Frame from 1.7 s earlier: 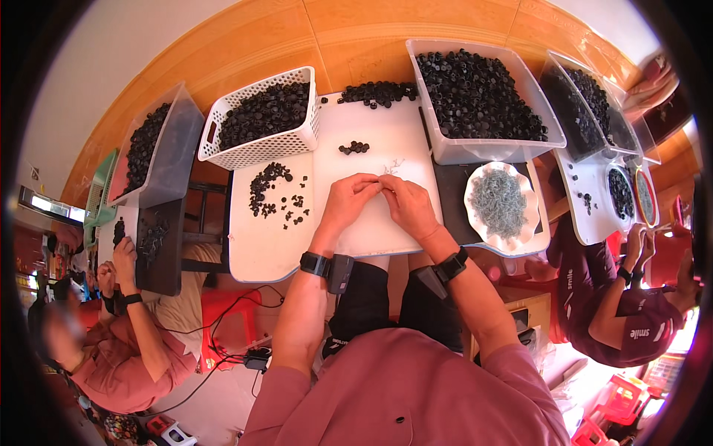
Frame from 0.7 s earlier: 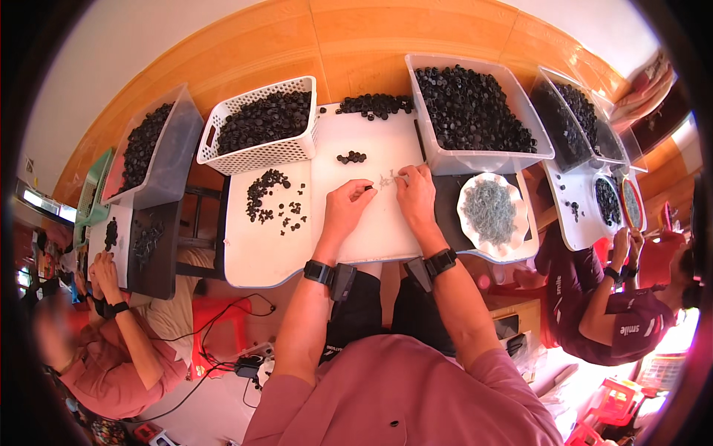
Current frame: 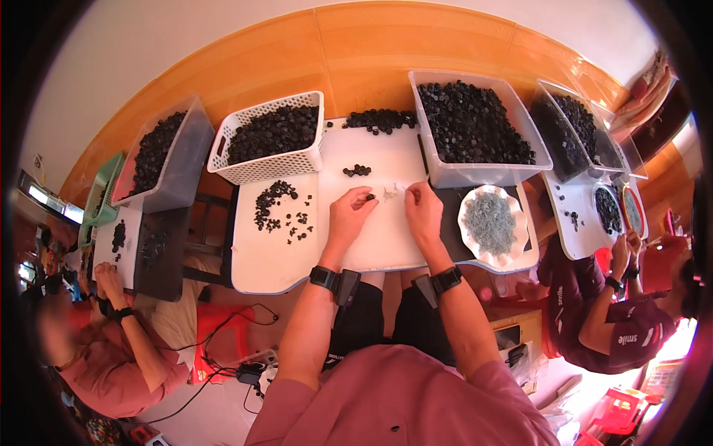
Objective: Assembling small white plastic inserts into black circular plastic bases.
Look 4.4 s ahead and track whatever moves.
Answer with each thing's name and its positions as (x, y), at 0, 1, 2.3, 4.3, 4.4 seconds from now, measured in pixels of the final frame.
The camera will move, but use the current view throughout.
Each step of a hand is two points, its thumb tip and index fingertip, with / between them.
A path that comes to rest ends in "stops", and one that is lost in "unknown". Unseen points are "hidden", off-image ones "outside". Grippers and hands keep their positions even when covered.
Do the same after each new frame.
black round plastic base: (370, 197) (349, 171) hidden hidden hidden
left hand: (374, 199)/(371, 191) (351, 177)/(348, 166) (361, 195)/(357, 186) (385, 204)/(381, 196) (384, 205)/(381, 196)
right hand: (408, 193)/(409, 192) (404, 193)/(406, 192) (404, 195)/(406, 193) (391, 201)/(393, 197) (391, 201)/(393, 198)

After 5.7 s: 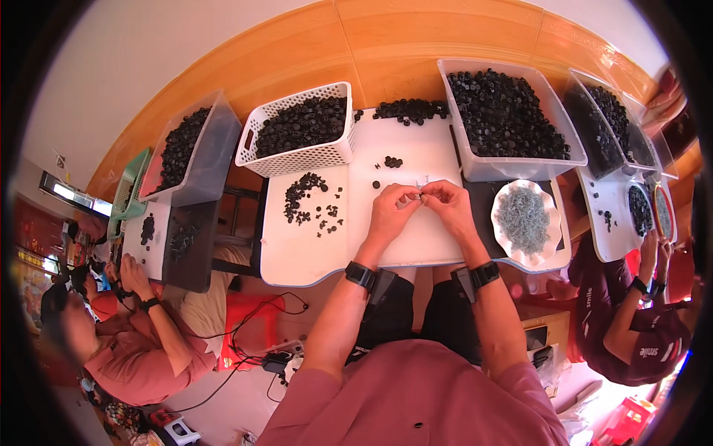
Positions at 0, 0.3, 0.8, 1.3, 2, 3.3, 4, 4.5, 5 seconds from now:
black round plastic base: (375, 184) (387, 185) (407, 186) (414, 195) (412, 197) (412, 198) (408, 198) hidden hidden
left hand: (420, 202)/(418, 191) (378, 184)/(387, 172) (403, 192)/(404, 186) (410, 201)/(412, 190) (412, 205)/(411, 192) (413, 205)/(409, 194) (411, 203)/(406, 197) (409, 196)/(411, 192) (396, 185)/(397, 180)
right hand: (425, 197)/(423, 190) (428, 192)/(426, 185) (431, 193)/(429, 186) (424, 196)/(423, 187) (422, 198)/(422, 191) (422, 199)/(420, 193) (419, 205)/(415, 199) (419, 201)/(419, 189) (436, 190)/(437, 182)

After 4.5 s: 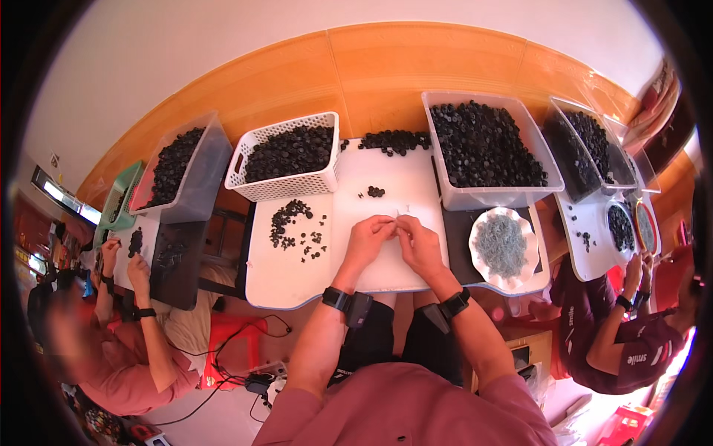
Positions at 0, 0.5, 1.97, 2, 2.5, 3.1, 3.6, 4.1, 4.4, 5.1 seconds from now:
left hand: (393, 224)/(395, 221) (381, 213)/(381, 209) (386, 223)/(382, 217) (386, 223)/(382, 216) (390, 225)/(386, 217) (395, 229)/(391, 220) (396, 230)/(393, 222) (396, 231)/(392, 223) (396, 228)/(392, 222) (378, 218)/(378, 211)
right hand: (402, 229)/(402, 218) (419, 219)/(420, 211) (415, 213)/(410, 203) (415, 213)/(410, 202) (415, 211)/(417, 207) (408, 220)/(407, 217) (399, 226)/(401, 222) (397, 227)/(399, 225) (400, 226)/(400, 223) (413, 215)/(412, 208)

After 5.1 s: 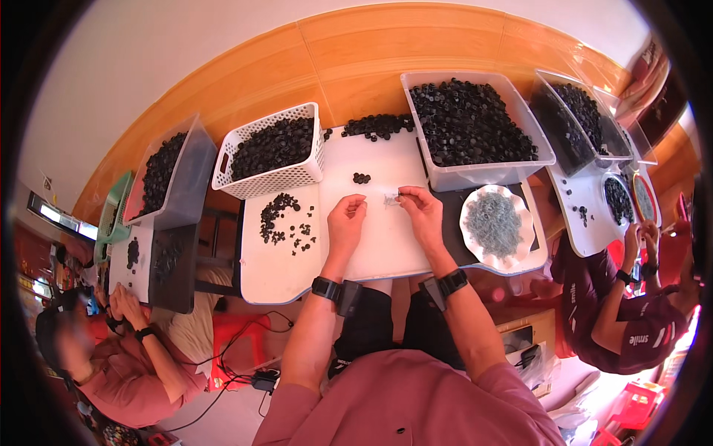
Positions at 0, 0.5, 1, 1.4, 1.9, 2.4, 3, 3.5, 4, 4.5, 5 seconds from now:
handful of black plastic bases: hidden hidden hidden (459, 155) (457, 109) (413, 152) (364, 201) stops
black round plastic base: hidden hidden hidden hidden hidden hidden hidden (340, 208) (340, 208) (352, 207) (369, 217)
left hand: (365, 205)/(365, 198) (405, 149)/(405, 136) (460, 181)/(458, 155) (454, 156)/(457, 151) (467, 113)/(461, 111) (368, 191)/(365, 189) (369, 195)/(362, 181) (334, 215)/(330, 201) (341, 217)/(332, 199) (356, 211)/(351, 205) (370, 222)/(369, 211)
right hand: (400, 199)/(398, 192) (396, 201)/(396, 195) (395, 204)/(395, 197) (392, 205)/(392, 199) (396, 207)/(397, 198) (397, 200)/(398, 194) (401, 197)/(403, 193) (400, 199)/(401, 194) (398, 198)/(399, 192) (400, 200)/(399, 194) (389, 213)/(389, 204)

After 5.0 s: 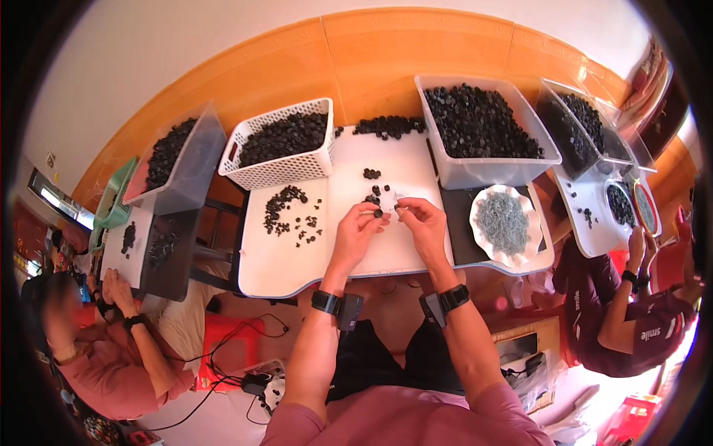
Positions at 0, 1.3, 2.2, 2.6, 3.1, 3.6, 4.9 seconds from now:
right hand: (397, 210)/(398, 201) (391, 219)/(389, 214) (393, 219)/(391, 214) (393, 219)/(391, 215) (393, 219)/(390, 215) (393, 221)/(390, 216) (412, 208)/(411, 203)

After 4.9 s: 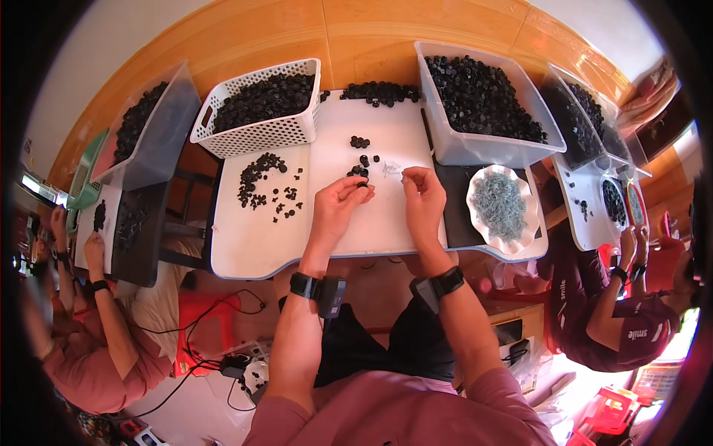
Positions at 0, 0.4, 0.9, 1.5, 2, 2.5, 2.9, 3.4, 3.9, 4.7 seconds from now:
black round plastic base: hidden hidden hidden hidden hidden (342, 187) (339, 186) (361, 182) (365, 182) (368, 186)
left hand: (364, 189)/(366, 180) (368, 198)/(368, 186) (374, 200)/(372, 189) (369, 198)/(368, 192) (358, 189)/(354, 181) (320, 148)/(312, 131) (338, 194)/(335, 182) (366, 187)/(358, 176) (366, 188)/(361, 177) (368, 192)/(364, 182)
right hand: (402, 180)/(401, 175) (379, 191)/(377, 188) (379, 193)/(378, 189) (400, 175)/(401, 173) (401, 172)/(403, 171) (397, 166)/(400, 164) (392, 168)/(393, 165) (384, 184)/(384, 179) (381, 185)/(379, 179) (378, 190)/(379, 185)

